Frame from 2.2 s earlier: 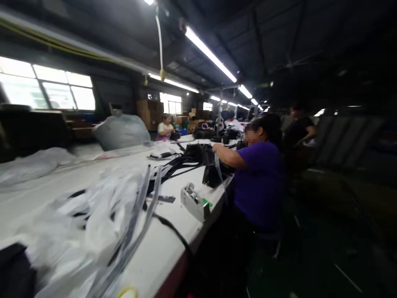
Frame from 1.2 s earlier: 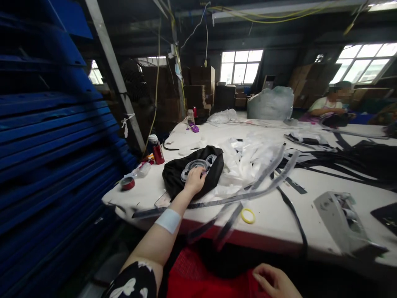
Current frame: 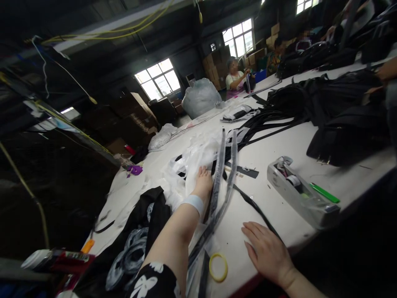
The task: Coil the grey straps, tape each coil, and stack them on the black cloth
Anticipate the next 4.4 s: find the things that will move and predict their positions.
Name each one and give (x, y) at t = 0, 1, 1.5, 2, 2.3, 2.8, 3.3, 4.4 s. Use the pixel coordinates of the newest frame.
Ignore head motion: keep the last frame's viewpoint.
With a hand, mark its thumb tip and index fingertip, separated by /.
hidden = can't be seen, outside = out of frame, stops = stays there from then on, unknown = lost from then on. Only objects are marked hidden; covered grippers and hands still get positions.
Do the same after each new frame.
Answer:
pile of white plastic sleeves: (194, 170) (191, 165) (179, 170) (183, 173) stops
white tape strip: (233, 171) (233, 171) (233, 171) (240, 173) (240, 173) (240, 172) (238, 171) (249, 229)
left hand: (209, 177)/(209, 175) (208, 174)/(209, 172) (192, 171)/(194, 168) (235, 175)/(236, 172) (237, 170)/(236, 172) (239, 166)/(239, 161) (241, 167)/(236, 164) (245, 213)/(248, 211)

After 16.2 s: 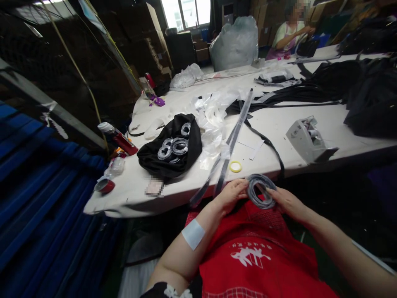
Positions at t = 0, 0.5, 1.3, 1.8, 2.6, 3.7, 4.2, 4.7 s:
grey plastic-sleeved strap: (261, 191) (262, 230) (254, 234) (250, 227) (251, 229) (252, 230) (253, 214) (257, 219)
white tape strip: (256, 150) (256, 150) (255, 152) (271, 187) (261, 232) (259, 230) (261, 219) (263, 209)
left hand: (249, 179)/(253, 184) (261, 217)/(261, 217) (255, 217)/(259, 223) (250, 210)/(252, 220) (254, 208)/(256, 221) (256, 208)/(256, 220) (255, 205)/(252, 219) unknown
right hand: (265, 191)/(259, 196) (259, 235)/(257, 236) (252, 162)/(251, 155) (280, 154)/(274, 157) (289, 230)/(280, 222) (274, 238)/(267, 236) (252, 222)/(255, 226) (256, 210)/(251, 206)

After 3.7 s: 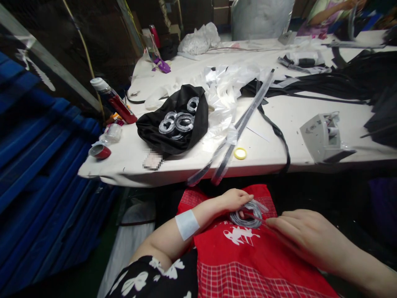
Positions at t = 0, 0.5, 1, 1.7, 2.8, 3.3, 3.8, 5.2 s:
grey plastic-sleeved strap: (247, 215) (268, 198) (280, 206) (260, 217) (262, 215) (281, 204) (307, 190) (288, 173)
white tape strip: (263, 220) (266, 209) (268, 200) (259, 202) (263, 200) (268, 195) (274, 190) (274, 180)
right hand: (275, 229)/(266, 225) (250, 208)/(251, 212) (256, 199)/(252, 195) (267, 211)/(265, 219) (259, 205)/(259, 209) unknown

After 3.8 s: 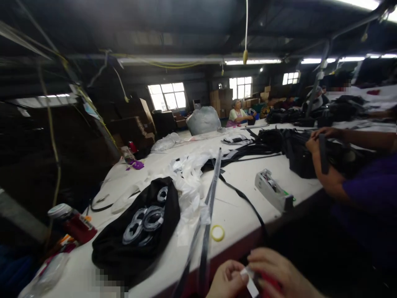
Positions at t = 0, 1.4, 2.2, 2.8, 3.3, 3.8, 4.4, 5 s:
grey plastic-sleeved strap: (249, 277) (243, 262) (232, 272) (195, 258) (181, 241) (171, 200) stops
grey plastic-sleeved strap: (203, 209) (203, 209) (203, 209) (203, 209) (203, 209) (200, 212) (202, 221) outside
white tape strip: (250, 283) (247, 267) (229, 271) (180, 252) hidden hidden hidden hidden
left hand: (248, 278)/(245, 279) (246, 259)/(240, 260) (235, 274)/(232, 263) (172, 242)/(181, 249) (169, 234)/(170, 236) (189, 220)/(185, 212) (197, 252)/(198, 252) outside
right hand: (266, 261)/(254, 253) (254, 268)/(261, 282) (230, 275)/(236, 287) (237, 293)/outside unknown

